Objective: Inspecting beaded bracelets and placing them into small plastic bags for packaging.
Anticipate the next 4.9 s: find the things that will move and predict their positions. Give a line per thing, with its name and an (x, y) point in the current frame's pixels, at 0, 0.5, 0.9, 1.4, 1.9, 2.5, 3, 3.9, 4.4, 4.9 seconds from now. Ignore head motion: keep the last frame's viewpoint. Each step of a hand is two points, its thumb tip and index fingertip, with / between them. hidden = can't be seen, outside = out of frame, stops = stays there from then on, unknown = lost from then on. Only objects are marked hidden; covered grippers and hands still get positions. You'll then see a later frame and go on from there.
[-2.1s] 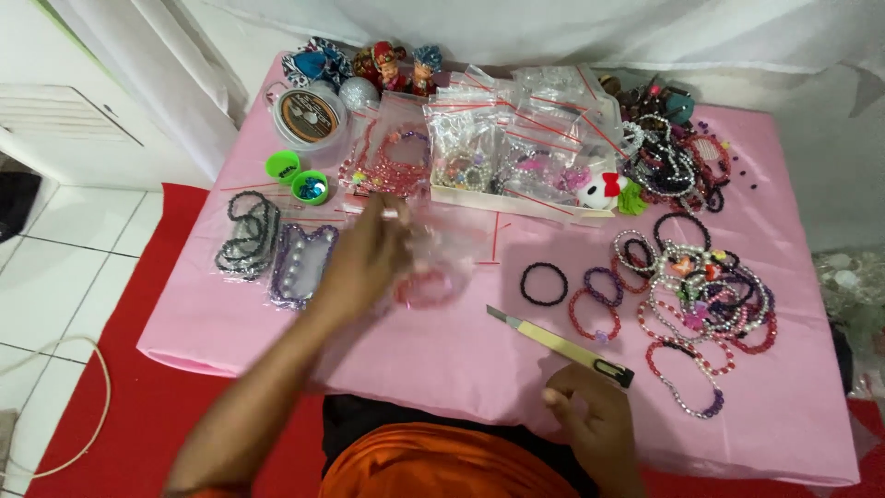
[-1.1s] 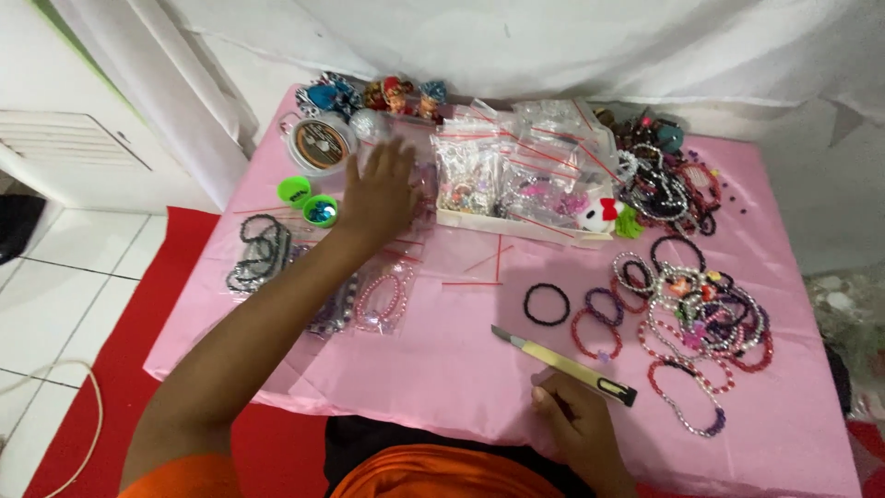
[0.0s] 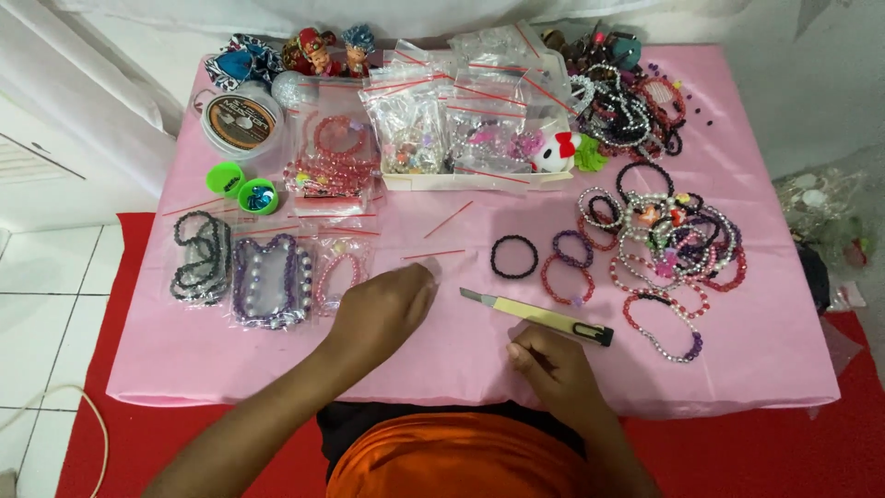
empty clear zip bag: (431, 274) (451, 362) (441, 359) (456, 356) (454, 357) (427, 296) stops
silver bead bracelet with pink charm: (657, 259) (657, 259) (657, 259) (657, 259) (657, 259) (657, 259) (681, 244) (729, 214) (728, 195) (675, 230)
tangled bunch of beaded bracelets: (684, 246) (684, 246) (684, 246) (684, 246) (684, 246) (684, 246) (663, 238) (721, 204) (659, 230) (659, 230)
left hand: (425, 288)/(418, 295) (446, 332)/(455, 324) (443, 334)/(450, 324) (419, 366)/(420, 358) (408, 348)/(414, 354) (396, 318)/(350, 291) (399, 322)/(352, 291) (402, 316)/(360, 289) stops
right hand: (512, 348)/(522, 366) (506, 336)/(490, 317) (497, 355)/(486, 328) (509, 362)/(515, 366) (501, 389)/(526, 392) (563, 347)/(547, 331) (642, 250)/(678, 203) (715, 193)/(715, 182) (736, 172)/(732, 179) (681, 200)/(684, 188)

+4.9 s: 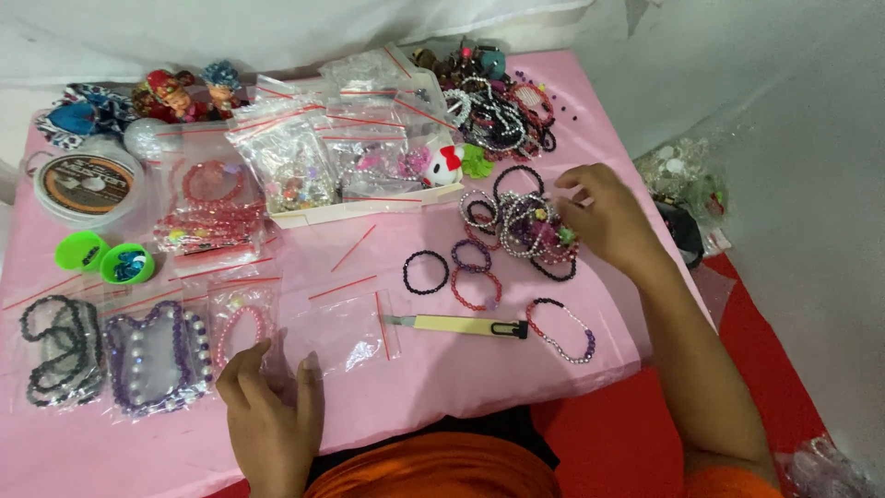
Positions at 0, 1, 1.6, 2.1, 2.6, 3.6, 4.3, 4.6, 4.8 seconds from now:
silver bead bracelet with pink charm: (556, 224) (565, 215) (573, 217) (455, 336) (395, 360) (386, 343) (347, 343) (353, 354) (354, 359)
cream utility knife: (455, 325) (455, 325) (455, 325) (455, 325) (455, 325) (455, 325) (478, 329) (470, 397) (465, 400)
left hand: (312, 365)/(263, 344) (307, 364)/(260, 347) (308, 365)/(261, 344) (440, 371)/(435, 323) (349, 356)/(375, 355) (396, 377)/(402, 361) (378, 394)/(374, 371) (388, 405)/(379, 385) (382, 409)/(379, 388)
right hand: (553, 198)/(556, 185) (566, 218)/(554, 212) (584, 204)/(572, 210) (457, 338)/(442, 316) (434, 338)/(435, 325) (445, 282)/(451, 262) (469, 336)/(459, 312) (416, 411)/(412, 396) (405, 402)/(408, 397)

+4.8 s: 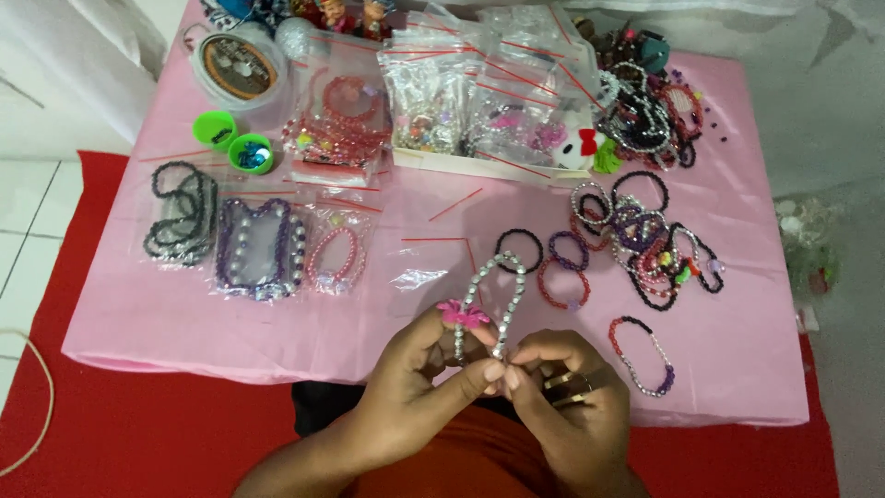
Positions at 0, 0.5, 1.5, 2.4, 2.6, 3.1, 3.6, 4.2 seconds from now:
silver bead bracelet with pink charm: (485, 310) (481, 317) (500, 321) (506, 321) (503, 325) (504, 329) (506, 331) (511, 336)
cream utility knife: (567, 389) (499, 389) (564, 411) (592, 401) (588, 405) (581, 386) (541, 395) (552, 391)
left hand: (495, 367)/(493, 346) (491, 362)/(486, 357) (494, 366)/(488, 374) (510, 369)/(500, 378) (503, 376)/(498, 375) (493, 381)/(494, 387) (496, 383)/(499, 371) (503, 385)/(499, 382)
right hand: (511, 369)/(514, 365) (508, 362)/(498, 360) (530, 429)/(530, 370) (514, 380)/(509, 382) (513, 382)/(509, 388) (532, 389)/(529, 383) (537, 421)/(524, 400) (542, 417)/(525, 397)

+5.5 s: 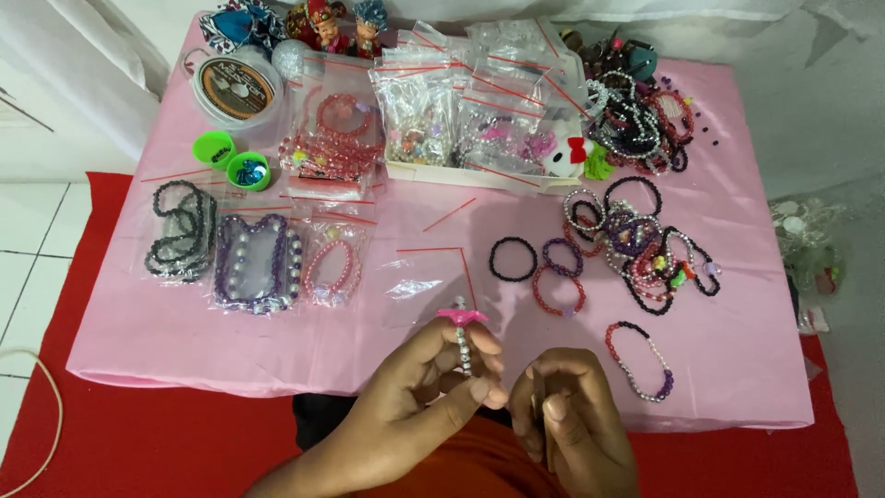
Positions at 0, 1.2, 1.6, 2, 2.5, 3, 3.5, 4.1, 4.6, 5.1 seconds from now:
silver bead bracelet with pink charm: (463, 336) (511, 351) (526, 352) (524, 357) (502, 367) (481, 387) (472, 387) (472, 378) (465, 385) (471, 389)
cream utility knife: (541, 415) (563, 385) (578, 396) (577, 398) (599, 399) (562, 423) (547, 432) (538, 444) (539, 418) (558, 408)
left hand: (487, 387)/(498, 356) (525, 401)/(503, 360) (506, 386)/(506, 369) (503, 385)/(506, 373) (479, 364)/(491, 361) (485, 384)/(493, 370) (482, 395)/(489, 384) (482, 399)/(485, 370) (476, 391)/(476, 386) (478, 387)/(480, 386)
right hand: (552, 397)/(527, 374) (540, 367)/(517, 361) (550, 376)/(539, 376) (549, 375)/(532, 372) (556, 364)/(556, 379) (503, 410)/(497, 404) (491, 416)/(485, 407) (482, 411)/(481, 398) (503, 404)/(482, 380) (506, 393)/(487, 389)

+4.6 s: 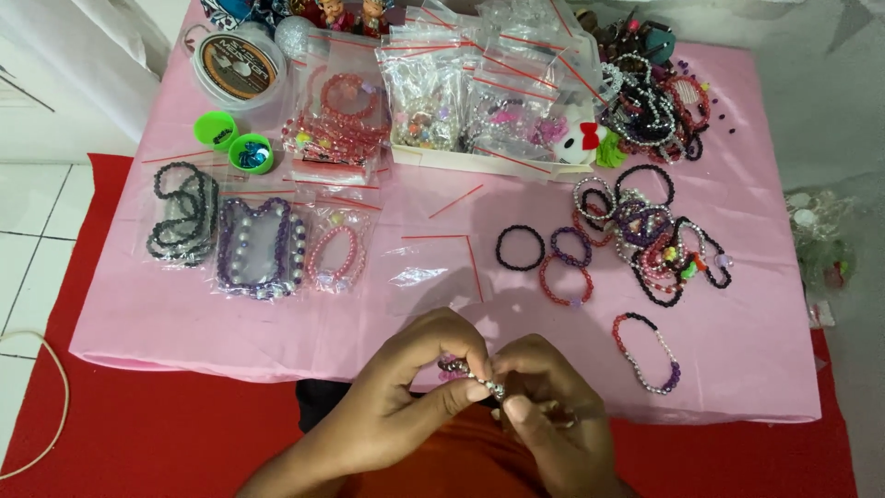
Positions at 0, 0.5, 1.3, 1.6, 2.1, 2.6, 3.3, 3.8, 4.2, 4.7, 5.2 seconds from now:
silver bead bracelet with pink charm: (474, 378) (480, 381) (473, 387) (473, 389) (485, 387) (486, 379) (487, 395) (478, 390) (465, 381) stops
cream utility knife: (550, 412) (569, 402) (555, 423) (548, 407) (585, 407) (575, 400) (560, 394) (562, 407) (553, 415) (541, 423) (550, 391)
left hand: (487, 384)/(487, 379) (488, 380)/(490, 379) (492, 398)/(488, 384) (488, 396)/(488, 388) (498, 400)/(499, 388) (490, 380)/(499, 373) (479, 367)/(498, 380) (486, 385)/(497, 377) (486, 390)/(486, 377) (475, 382)/(481, 381) (475, 383)/(477, 387)
right hand: (514, 398)/(491, 372) (515, 386)/(496, 381) (512, 391)/(504, 389) (507, 382)/(501, 386) (549, 415)/(534, 403) (525, 393)/(509, 383) (516, 384)/(495, 383) (511, 390)/(504, 398) (507, 379)/(501, 377) (500, 381)/(496, 374) (546, 396)/(556, 389)

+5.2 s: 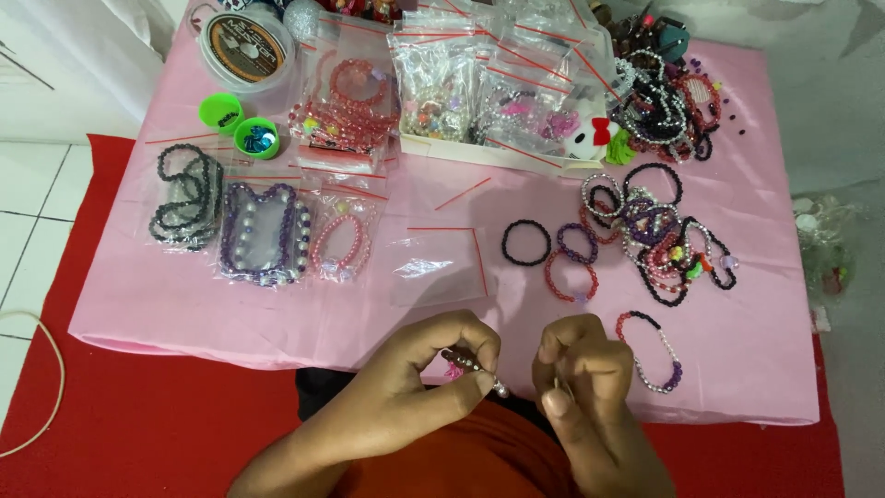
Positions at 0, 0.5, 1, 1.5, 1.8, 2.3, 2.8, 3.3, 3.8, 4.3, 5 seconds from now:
silver bead bracelet with pink charm: (474, 372) (475, 375) (480, 384) (468, 370) (471, 371) (472, 383) (472, 377) (470, 375) (477, 388) (465, 389) (466, 375)
cream utility knife: (561, 386) (525, 395) (545, 416) (556, 388) (558, 393) (551, 414) (565, 415) (564, 393) (562, 403) (544, 435) (554, 410)
left hand: (488, 376)/(490, 380) (483, 383)/(488, 383) (483, 380)/(487, 380) (487, 376)/(490, 373) (487, 379)/(498, 376) (482, 387)/(491, 391) (483, 379)/(485, 383) (487, 386)/(498, 385) (483, 383)/(487, 388) (471, 395)/(482, 398) (478, 384)/(484, 381)
right hand: (558, 391)/(568, 384) (512, 405)/(518, 385) (551, 406)/(544, 392) (507, 378)/(498, 389) (513, 379)/(505, 392) (508, 386)/(499, 387) (545, 415)/(539, 409) (507, 391)/(502, 393) (505, 392)/(500, 388) (498, 391)/(497, 385) (525, 401)/(507, 412)

